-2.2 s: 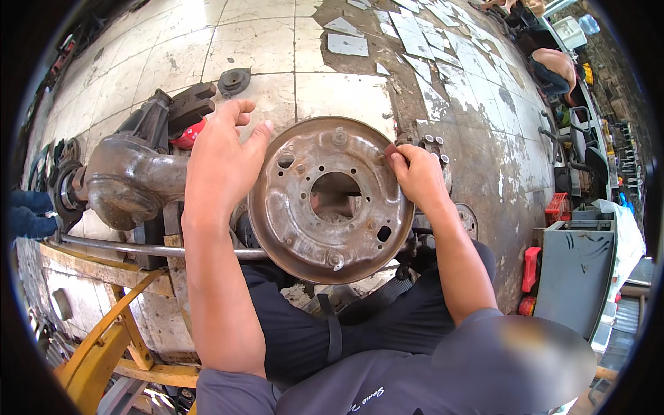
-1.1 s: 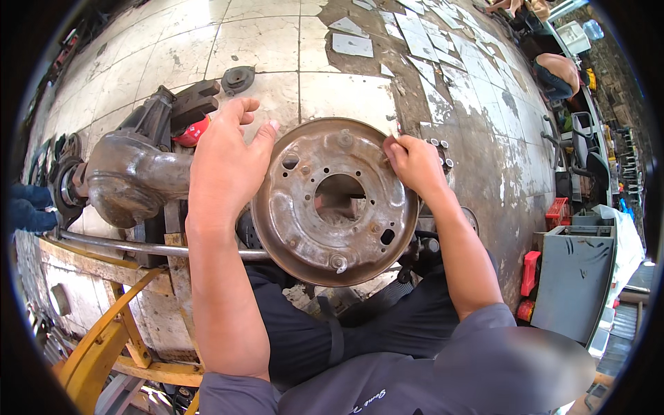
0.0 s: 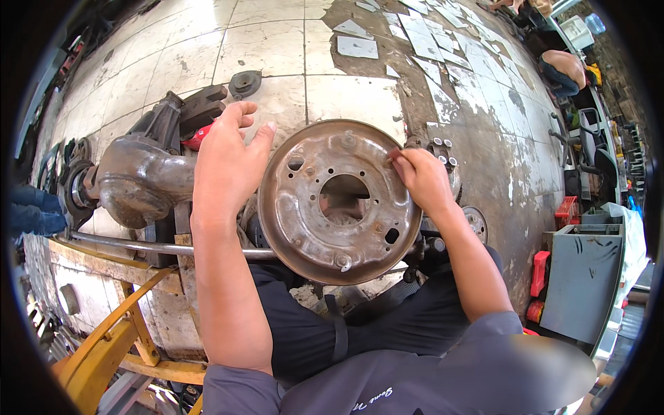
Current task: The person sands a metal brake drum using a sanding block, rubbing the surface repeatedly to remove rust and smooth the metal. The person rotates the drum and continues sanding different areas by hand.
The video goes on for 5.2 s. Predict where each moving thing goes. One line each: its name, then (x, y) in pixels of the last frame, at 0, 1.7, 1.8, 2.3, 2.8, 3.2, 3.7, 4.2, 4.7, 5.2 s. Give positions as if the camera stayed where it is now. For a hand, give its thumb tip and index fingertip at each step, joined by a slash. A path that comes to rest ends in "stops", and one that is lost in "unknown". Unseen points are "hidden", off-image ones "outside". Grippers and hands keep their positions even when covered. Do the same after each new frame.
reddish-brown sandpaper piece: (394, 156) (394, 162) (395, 173) (411, 168) (361, 165) (369, 137) (368, 145) (368, 144) (363, 138) (365, 137)
left hand: (271, 124)/(251, 110) (272, 129)/(250, 114) (269, 130)/(248, 114) (345, 170)/(330, 151) (364, 165)/(358, 171) (372, 141)/(359, 137) (370, 154)/(359, 153) (370, 153)/(356, 151) (368, 141)/(354, 143) (368, 138)/(356, 140)
right hand: (401, 158)/(402, 157) (399, 163)/(399, 162) (400, 171)/(400, 171) (414, 158)/(415, 152) (404, 147)/(382, 152) (466, 134)/(459, 130) (471, 132)/(463, 128) (465, 132)/(458, 128) (463, 138)/(456, 134) (454, 139)/(448, 138)

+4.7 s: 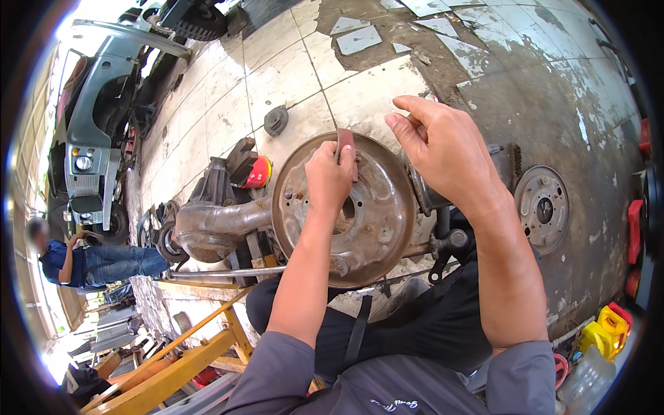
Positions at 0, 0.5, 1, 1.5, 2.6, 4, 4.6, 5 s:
reddish-brown sandpaper piece: (347, 147) (350, 145) (352, 152) (352, 138) (350, 137) (351, 153) (352, 155) (355, 166)
left hand: (350, 149)/(341, 154) (350, 146)/(345, 150) (350, 155)/(346, 164) (351, 143)/(347, 151) (350, 144)/(347, 147) (352, 158)/(344, 161) (356, 158)/(349, 167) (357, 168)/(351, 175)
right hand: (396, 117)/(402, 111) (389, 122)/(396, 120) (373, 137)/(378, 126) (365, 147)/(370, 138) (366, 154)/(369, 142) (379, 136)/(388, 135) stops

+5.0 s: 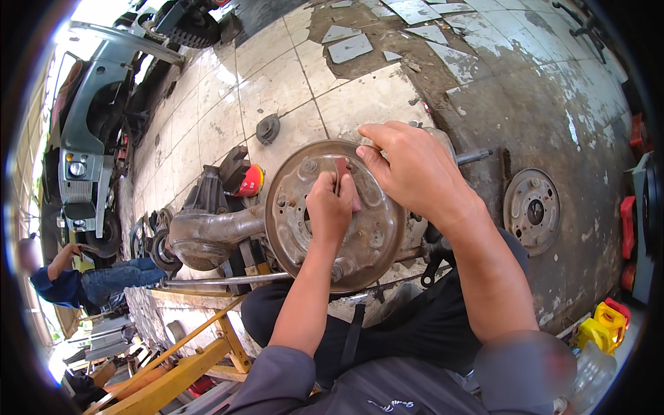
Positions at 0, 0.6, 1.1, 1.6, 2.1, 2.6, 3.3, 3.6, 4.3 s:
reddish-brown sandpaper piece: (344, 174) (343, 173) (343, 146) (353, 147) (348, 158) (348, 155) (354, 152) (355, 153) (347, 151)
left hand: (346, 176)/(340, 183) (346, 176)/(339, 182) (336, 153)/(333, 151) (344, 154)/(342, 150) (338, 164)/(337, 158) (338, 163)/(337, 156) (351, 160)/(349, 155) (350, 160)/(348, 157) (338, 158)/(336, 153)

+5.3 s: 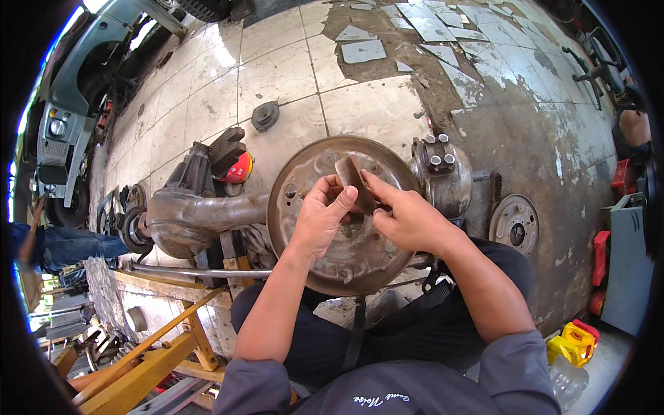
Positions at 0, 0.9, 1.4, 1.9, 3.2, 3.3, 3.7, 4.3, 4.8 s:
reddish-brown sandpaper piece: (353, 183) (396, 162) (370, 155) (365, 154) (398, 166) (394, 166) (392, 169) (388, 176) (389, 177)
left hand: (351, 184)/(349, 182) (325, 150)/(321, 160) (250, 137)/(247, 142) (246, 146)/(238, 147) (275, 173)/(262, 165) stops
right hand: (368, 217)/(365, 172) (414, 179)/(393, 149) (376, 170)/(377, 160) (372, 163)/(369, 151) (398, 181)/(400, 152) (392, 186)/(397, 154) (386, 188)/(398, 155) (366, 207)/(398, 155) (365, 209)/(399, 157)

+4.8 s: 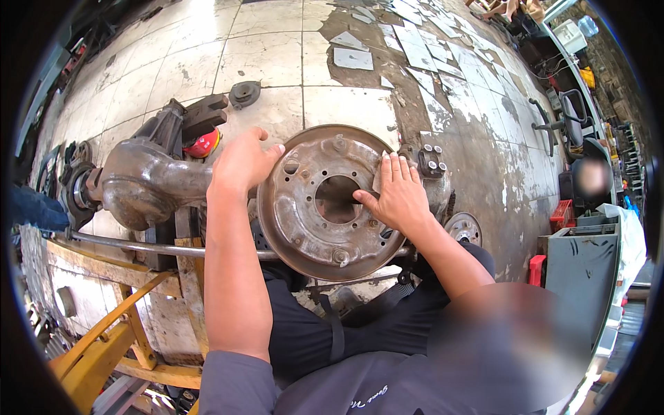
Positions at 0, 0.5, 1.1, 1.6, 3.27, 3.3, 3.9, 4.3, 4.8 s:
reddish-brown sandpaper piece: (381, 174) (379, 179) (379, 177) (376, 177) (376, 186) (376, 189) (375, 186) (387, 178) (404, 166)

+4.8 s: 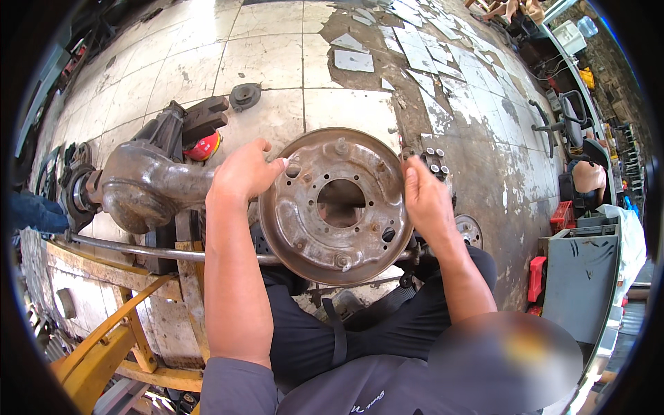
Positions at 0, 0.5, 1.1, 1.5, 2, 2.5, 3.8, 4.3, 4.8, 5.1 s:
round metal brake drum plate: (336, 205) (335, 205) (340, 205) (338, 195) (323, 198) (325, 192) (317, 205) (315, 206) (305, 203) (308, 204)
reddish-brown sandpaper piece: (406, 169) (396, 153) (404, 147) (420, 152) (403, 231) (388, 233) (386, 173) (382, 172) stops
left hand: (281, 164)/(263, 149) (282, 164)/(263, 150) (263, 204)/(248, 201) (245, 182)/(240, 180) (250, 189)/(237, 189) (249, 189)/(241, 187) (270, 171)/(255, 160) (271, 167)/(258, 155) (257, 164)/(244, 154) (259, 162)/(244, 159)
right hand: (411, 171)/(411, 160) (389, 176)/(386, 157) (414, 158)/(411, 143) (431, 165)/(426, 149) (417, 226)/(411, 228) (394, 224)/(385, 226) (376, 206)/(377, 180) (362, 218)/(372, 180) (357, 220)/(369, 179) (360, 223)/(372, 179)

